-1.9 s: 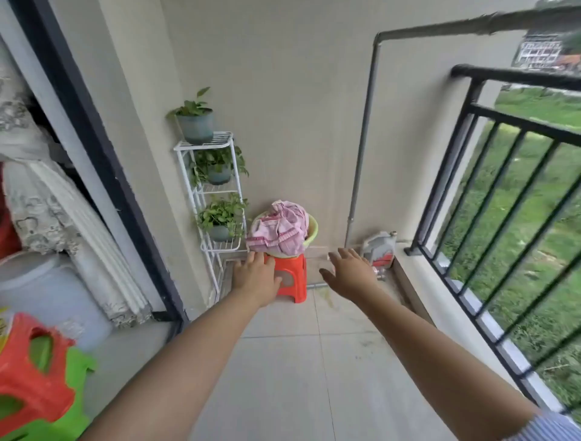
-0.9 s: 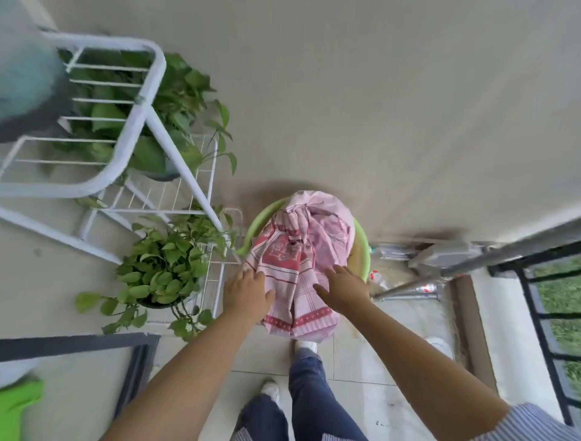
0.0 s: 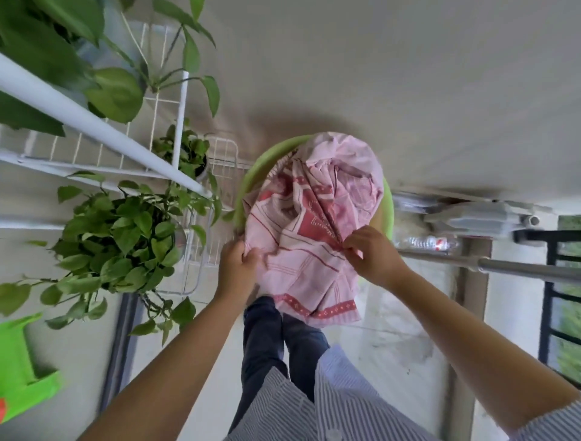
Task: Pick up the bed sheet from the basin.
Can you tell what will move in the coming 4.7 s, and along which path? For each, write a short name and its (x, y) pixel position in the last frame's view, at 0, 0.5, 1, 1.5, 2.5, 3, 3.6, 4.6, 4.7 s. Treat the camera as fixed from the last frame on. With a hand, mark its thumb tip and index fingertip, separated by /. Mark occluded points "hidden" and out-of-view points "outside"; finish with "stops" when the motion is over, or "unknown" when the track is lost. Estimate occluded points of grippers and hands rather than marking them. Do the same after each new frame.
pink patterned bed sheet: (313, 227) (330, 210) (319, 228) (327, 242) (315, 244) (334, 221) (332, 222) (329, 254) (320, 247)
left hand: (254, 247)/(257, 249) (272, 122)/(280, 125) (287, 286)/(300, 286) (288, 271)/(285, 245) (236, 280)/(235, 297) (264, 269)/(263, 255) (290, 238)/(298, 233) (264, 310)/(258, 311) (260, 296)/(256, 297)
right hand: (341, 245)/(346, 255) (440, 158)/(447, 169) (375, 279)/(362, 259) (382, 269)/(369, 262) (361, 178)/(354, 179) (443, 254)/(437, 256) (344, 203)/(356, 212) (416, 299)/(413, 290) (373, 257)/(375, 244)

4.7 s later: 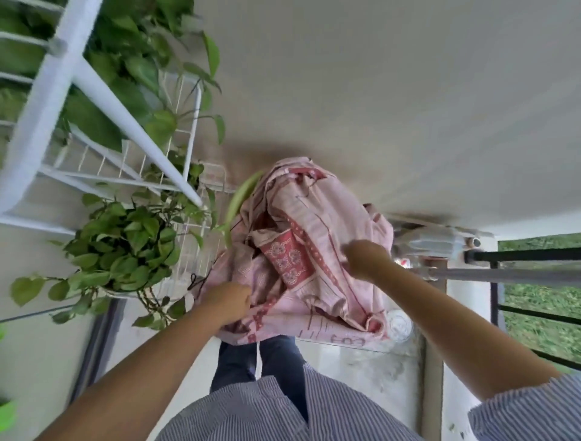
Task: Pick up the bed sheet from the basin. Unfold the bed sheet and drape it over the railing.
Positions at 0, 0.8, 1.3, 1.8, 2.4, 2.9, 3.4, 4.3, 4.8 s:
pink patterned bed sheet: (300, 256) (301, 249) (307, 254) (315, 222) (328, 335) (314, 266) (313, 242) outside hidden
left hand: (248, 295)/(244, 298) (245, 277)/(248, 272) (286, 257)/(257, 236) (298, 203)/(286, 186) (464, 200)/(442, 152) (308, 252)/(315, 225) (300, 262)/(309, 236) outside unknown
right hand: (342, 259)/(344, 250) (297, 250)/(278, 233) (316, 218)/(325, 192) (361, 189)/(363, 202) (499, 290)/(554, 366) (337, 288)/(360, 278) (349, 259)/(348, 246) unknown

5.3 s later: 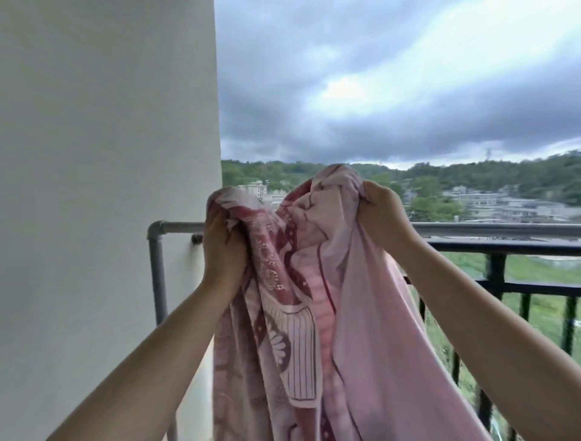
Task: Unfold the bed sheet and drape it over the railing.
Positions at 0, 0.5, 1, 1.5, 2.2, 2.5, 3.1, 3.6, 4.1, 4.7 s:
pink patterned bed sheet: (322, 318) (275, 318) (243, 307) (239, 304) (249, 311) (261, 325) (258, 325) (221, 259) (264, 256) (242, 279)
left hand: (236, 217)/(252, 210) (264, 244)/(268, 239) (212, 234)/(220, 230) (194, 284)/(203, 273) (233, 258)/(244, 266) (250, 278)/(259, 279) (188, 236)/(200, 238) (179, 198)/(152, 166) (249, 201)/(250, 184) (197, 232)/(193, 222)
right hand: (361, 201)/(357, 211) (312, 218)/(296, 204) (286, 249)/(285, 248) (258, 179)/(251, 182) (269, 230)/(279, 242) (285, 256)/(281, 247) (331, 232)/(338, 241) (265, 200)/(281, 166) (305, 213)/(307, 201) (266, 227)/(270, 227)

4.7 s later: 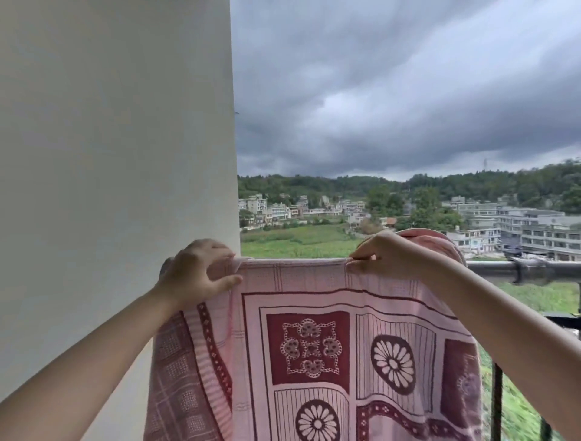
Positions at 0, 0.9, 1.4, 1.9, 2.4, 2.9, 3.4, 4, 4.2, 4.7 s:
pink patterned bed sheet: (313, 350) (298, 357) (298, 285) (304, 347) (292, 389) (383, 380) (408, 326) (448, 366) (443, 373) (579, 356)
left hand: (243, 279)/(232, 260) (183, 254)/(193, 254) (270, 217)/(262, 207) (297, 264)/(300, 258) (307, 259)/(341, 247) (419, 277)/(413, 236) (395, 247)/(385, 251) (518, 266)/(499, 251) (523, 272)/(488, 258) (523, 267)/(511, 264)
right hand: (342, 267)/(342, 265) (367, 215)/(367, 234) (342, 225)/(345, 215) (325, 225)/(325, 230) (404, 354)/(453, 330) outside/(566, 257) (482, 237)/(469, 226) outside outside outside

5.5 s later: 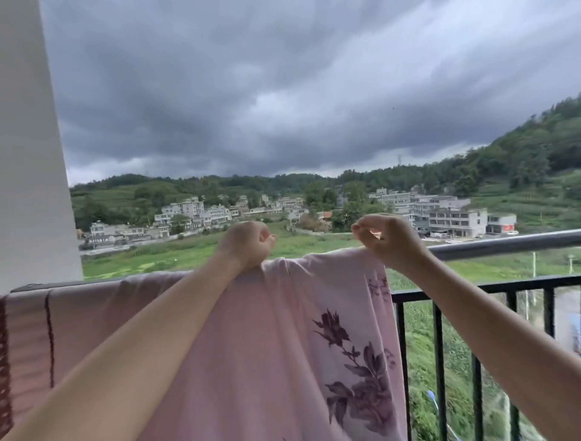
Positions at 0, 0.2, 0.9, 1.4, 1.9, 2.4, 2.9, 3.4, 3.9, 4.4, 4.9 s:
pink patterned bed sheet: (245, 350) (247, 379) (267, 426) (351, 317) (383, 325) (438, 334) (498, 329) (532, 254) outside outside outside
left hand: (273, 233)/(271, 241) (302, 278)/(305, 262) (291, 275)/(292, 250) (362, 231)/(343, 240) (351, 237)/(348, 242) (490, 247)/(476, 223) (504, 240)/(458, 243) (517, 183)/(499, 182) outside outside outside
right hand: (355, 230)/(352, 230) (400, 308)/(398, 298) (424, 388)/(423, 410) (486, 106)/(469, 117) (456, 238)/(461, 244) (553, 266)/(551, 271) outside outside outside outside outside

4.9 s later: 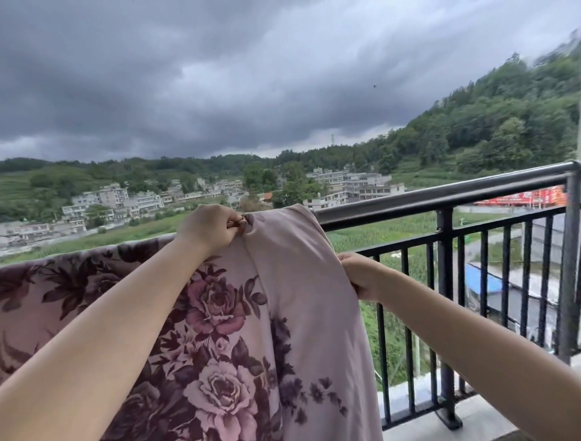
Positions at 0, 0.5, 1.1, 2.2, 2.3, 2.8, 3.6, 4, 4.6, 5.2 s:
pink patterned bed sheet: (222, 332) (272, 274) (299, 285) (360, 227) (364, 256) (405, 268) (428, 260) (430, 236) (464, 246) (510, 238)
left hand: (239, 223)/(242, 220) (241, 231)/(231, 228) (325, 201)/(313, 205) (347, 155)/(339, 153) (355, 180)/(342, 184) (426, 205)/(403, 201) (415, 191)/(406, 189) (422, 177)/(406, 187) (471, 197)/(457, 184) (485, 181)/(465, 177)
right hand: (324, 280)/(318, 281) (363, 123)/(356, 133) (355, 192)/(351, 198) (403, 119)/(399, 109) (390, 165)/(385, 158) (475, 211)/(469, 217) (512, 174)/(530, 185) (480, 106)/(478, 110) (520, 190)/(502, 202) (578, 182)/(542, 189)

